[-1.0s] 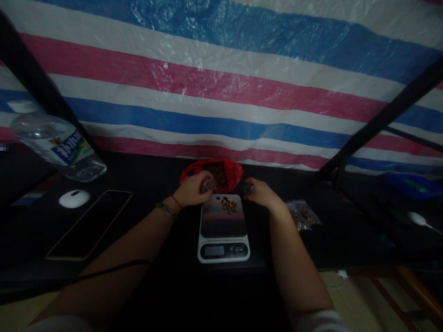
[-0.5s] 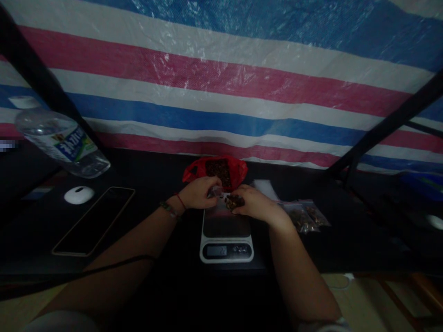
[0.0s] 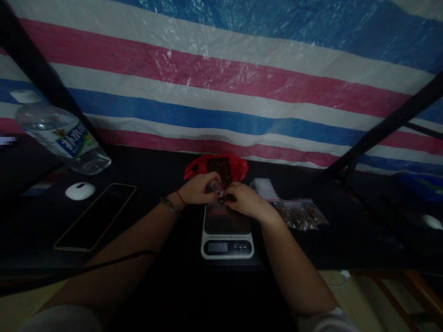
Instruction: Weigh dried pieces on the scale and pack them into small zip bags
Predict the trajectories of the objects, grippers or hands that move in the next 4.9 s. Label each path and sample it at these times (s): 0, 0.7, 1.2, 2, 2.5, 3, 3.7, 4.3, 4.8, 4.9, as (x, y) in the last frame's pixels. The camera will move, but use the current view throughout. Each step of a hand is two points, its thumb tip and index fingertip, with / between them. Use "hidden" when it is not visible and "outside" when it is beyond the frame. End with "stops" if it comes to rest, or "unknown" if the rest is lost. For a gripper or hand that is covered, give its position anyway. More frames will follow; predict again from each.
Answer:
small clear zip bag: (215, 187) (212, 186) (214, 188) (212, 181) (210, 178) (210, 177) (210, 179) (209, 175) (216, 182) (218, 185)
small portion of brown dried pieces: (228, 198) (226, 197) (229, 196) (217, 184) (220, 191) (223, 198) (228, 190) (227, 190) (224, 188) (223, 188)
left hand: (216, 195)/(221, 186) (214, 197)/(221, 186) (218, 199)/(223, 187) (221, 190)/(220, 180) (218, 185)/(217, 174) (218, 185)/(216, 173) (218, 187)/(218, 175) (217, 182)/(215, 172) (221, 189)/(222, 174) (222, 191)/(225, 176)
right hand: (226, 202)/(223, 201) (228, 199)/(223, 202) (231, 198)/(225, 199) (216, 182)/(211, 185) (243, 208)/(237, 208) (223, 207)/(216, 200) (226, 195)/(222, 195) (219, 195)/(216, 196) (223, 185)/(221, 183) (223, 184)/(222, 182)

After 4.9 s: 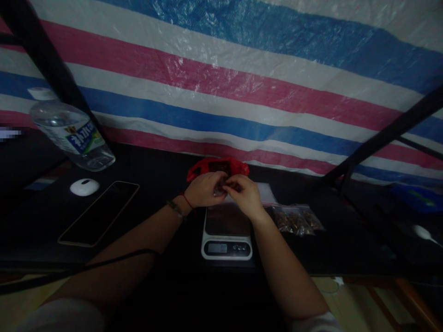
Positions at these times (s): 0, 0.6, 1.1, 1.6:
left hand: (224, 193)/(227, 179) (228, 192)/(227, 171) (227, 182)/(227, 181) (223, 177)/(220, 178)
right hand: (225, 187)/(225, 185) (235, 181)/(232, 181) (233, 180)/(232, 181) (236, 178)/(235, 180)

